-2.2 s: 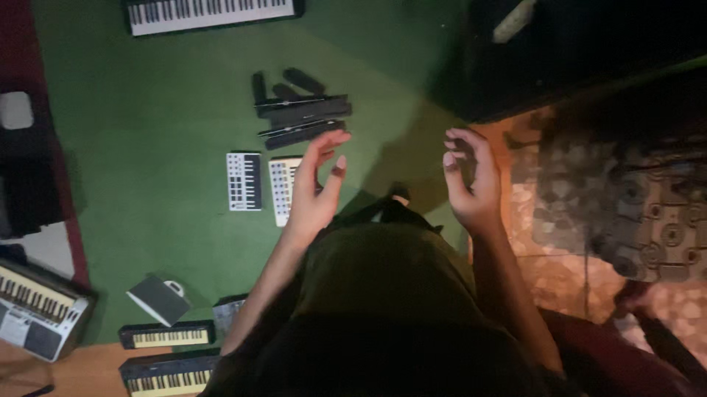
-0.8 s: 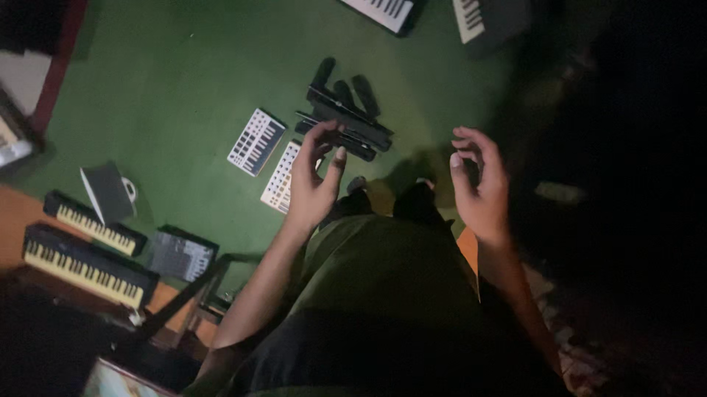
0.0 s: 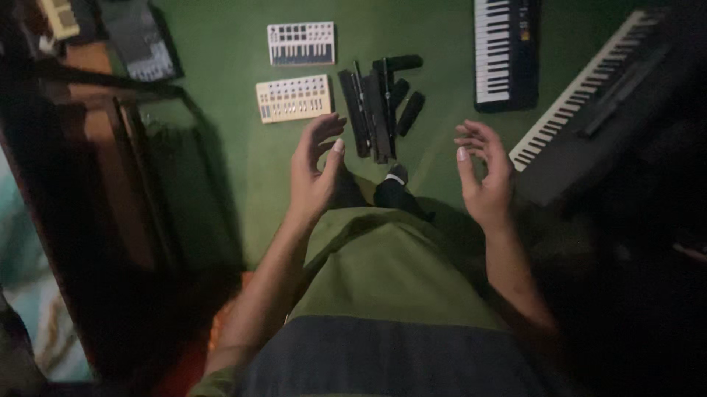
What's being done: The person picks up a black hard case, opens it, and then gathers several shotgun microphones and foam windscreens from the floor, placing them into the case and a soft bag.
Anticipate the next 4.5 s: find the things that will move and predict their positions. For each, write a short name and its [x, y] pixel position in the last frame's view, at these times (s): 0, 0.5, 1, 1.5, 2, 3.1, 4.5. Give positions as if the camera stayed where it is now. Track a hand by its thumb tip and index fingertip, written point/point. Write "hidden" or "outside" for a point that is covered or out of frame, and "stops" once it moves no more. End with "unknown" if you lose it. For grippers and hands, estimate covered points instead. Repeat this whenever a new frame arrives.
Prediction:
bunch of long black foam microphone holders: [371, 115] [371, 115] [371, 115] [371, 115] [368, 111] [366, 116] [412, 114]
left hand: [340, 145]/[333, 117] [319, 119]/[310, 94] [336, 121]/[328, 108] [343, 131]/[336, 122] [353, 135]/[346, 129] [357, 135]/[351, 126] [350, 143]/[337, 113]
right hand: [460, 150]/[468, 124] [425, 121]/[432, 93] [392, 127]/[400, 106] [380, 134]/[391, 120] [373, 133]/[386, 117] [373, 132]/[388, 119] [420, 139]/[433, 111]

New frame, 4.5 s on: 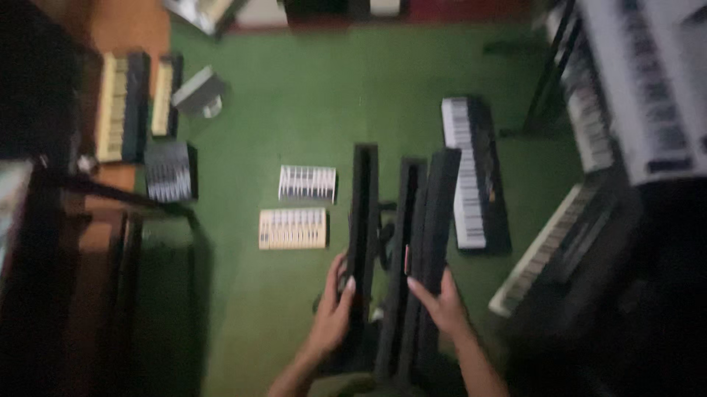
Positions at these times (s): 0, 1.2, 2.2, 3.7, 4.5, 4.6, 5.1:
bunch of long black foam microphone holders: [403, 259] [354, 299] outside outside outside outside outside
left hand: [350, 281]/[341, 253] [324, 342]/[304, 301] outside outside outside outside outside
right hand: [411, 283]/[421, 258] [382, 303]/[386, 263] outside/[18, 380] outside outside outside outside

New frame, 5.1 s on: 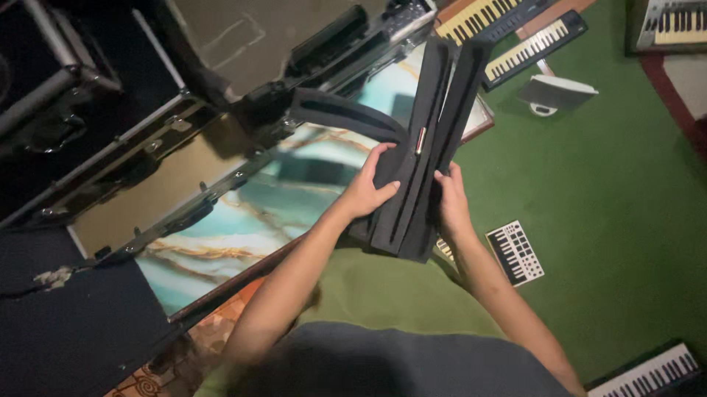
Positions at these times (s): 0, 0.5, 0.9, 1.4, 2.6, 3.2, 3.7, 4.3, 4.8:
bunch of long black foam microphone holders: [419, 146] [461, 118] [438, 117] [415, 121] [410, 116] [406, 114] [405, 114] [402, 111] [417, 105]
left hand: [398, 185]/[393, 145] [441, 149]/[445, 102] [426, 128]/[421, 89] [388, 131]/[394, 96] [344, 153]/[317, 142] [336, 139]/[317, 125] [365, 157]/[334, 128] [366, 151]/[331, 117] [373, 138]/[348, 71]
right hand: [438, 173]/[436, 157] [482, 144]/[479, 131] [453, 138]/[454, 126] [409, 139]/[412, 149] [480, 80]/[500, 56] [469, 81]/[476, 62] [464, 87]/[484, 64] [472, 95]/[491, 65] [487, 129]/[524, 84]

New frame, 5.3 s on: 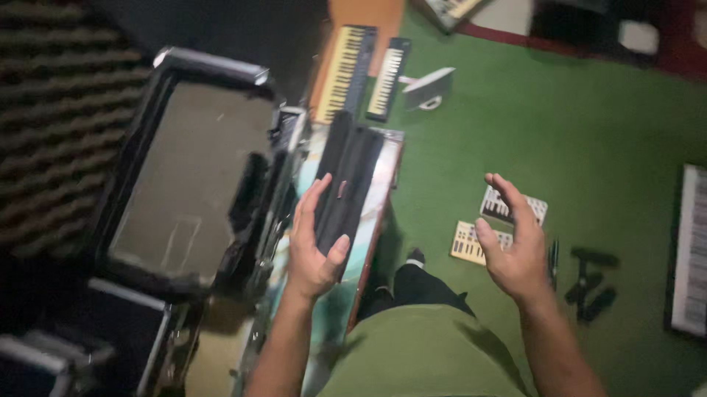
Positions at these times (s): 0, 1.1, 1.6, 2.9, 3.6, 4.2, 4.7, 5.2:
left hand: [349, 237]/[323, 179] outside outside outside outside outside [640, 285]/[623, 273] [576, 283]/[566, 280]
right hand: [480, 221]/[497, 175] outside outside outside outside outside [706, 304]/[705, 293] [614, 300]/[615, 296]

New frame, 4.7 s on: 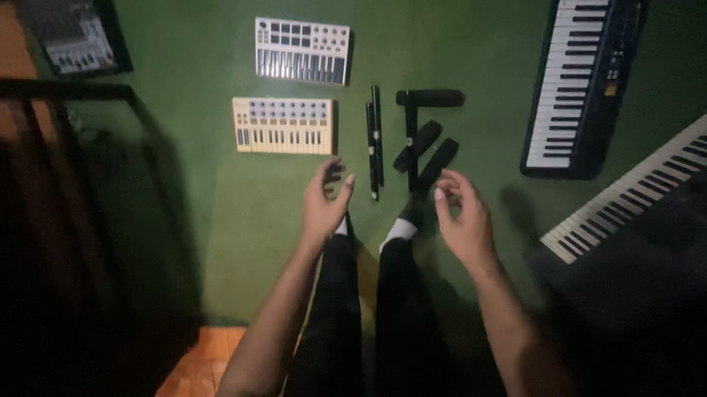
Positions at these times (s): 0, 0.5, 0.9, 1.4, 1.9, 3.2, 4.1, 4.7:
bunch of black shotgun microphones: [381, 144] [381, 144] [381, 144] [382, 141] [380, 147] [420, 218] hidden outside
left hand: [352, 178]/[338, 160] [354, 165]/[348, 161] [359, 156]/[353, 150] [377, 159]/[372, 151] [377, 157]/[371, 151] [403, 235]/[412, 222] unknown
right hand: [438, 193]/[443, 171] [420, 169]/[426, 162] [412, 152]/[420, 144] [394, 149]/[405, 143] [377, 155]/[388, 153] [418, 251]/[413, 255] unknown

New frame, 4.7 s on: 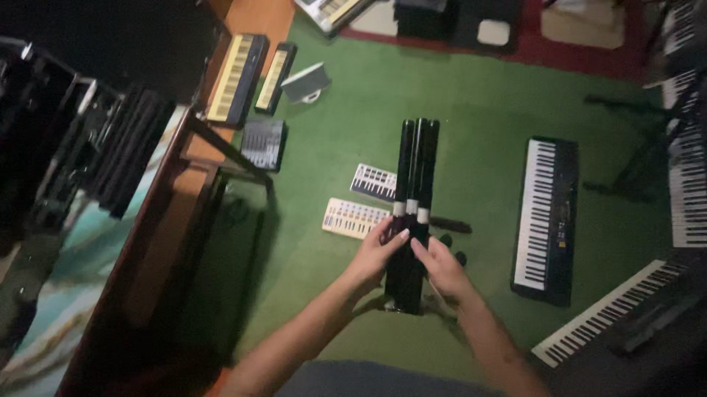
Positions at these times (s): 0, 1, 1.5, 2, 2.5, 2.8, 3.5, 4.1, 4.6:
bunch of black shotgun microphones: [412, 213] [344, 201] [277, 235] [183, 275] [144, 293] [119, 280] [69, 222] [92, 224] [111, 228]
left hand: [405, 234]/[406, 219] [363, 231]/[351, 212] [305, 254]/[287, 244] [202, 291]/[200, 279] [166, 303]/[162, 296] [140, 288]/[140, 283] [92, 223]/[92, 225] [110, 227]/[112, 231] [121, 233]/[123, 246]
right hand: [414, 241]/[406, 241] [381, 234]/[361, 219] [320, 257]/[305, 246] [220, 294]/[208, 282] [177, 306]/[170, 296] [152, 286]/[144, 279] [89, 217]/[78, 207] [103, 221]/[103, 217] [115, 232]/[117, 230]

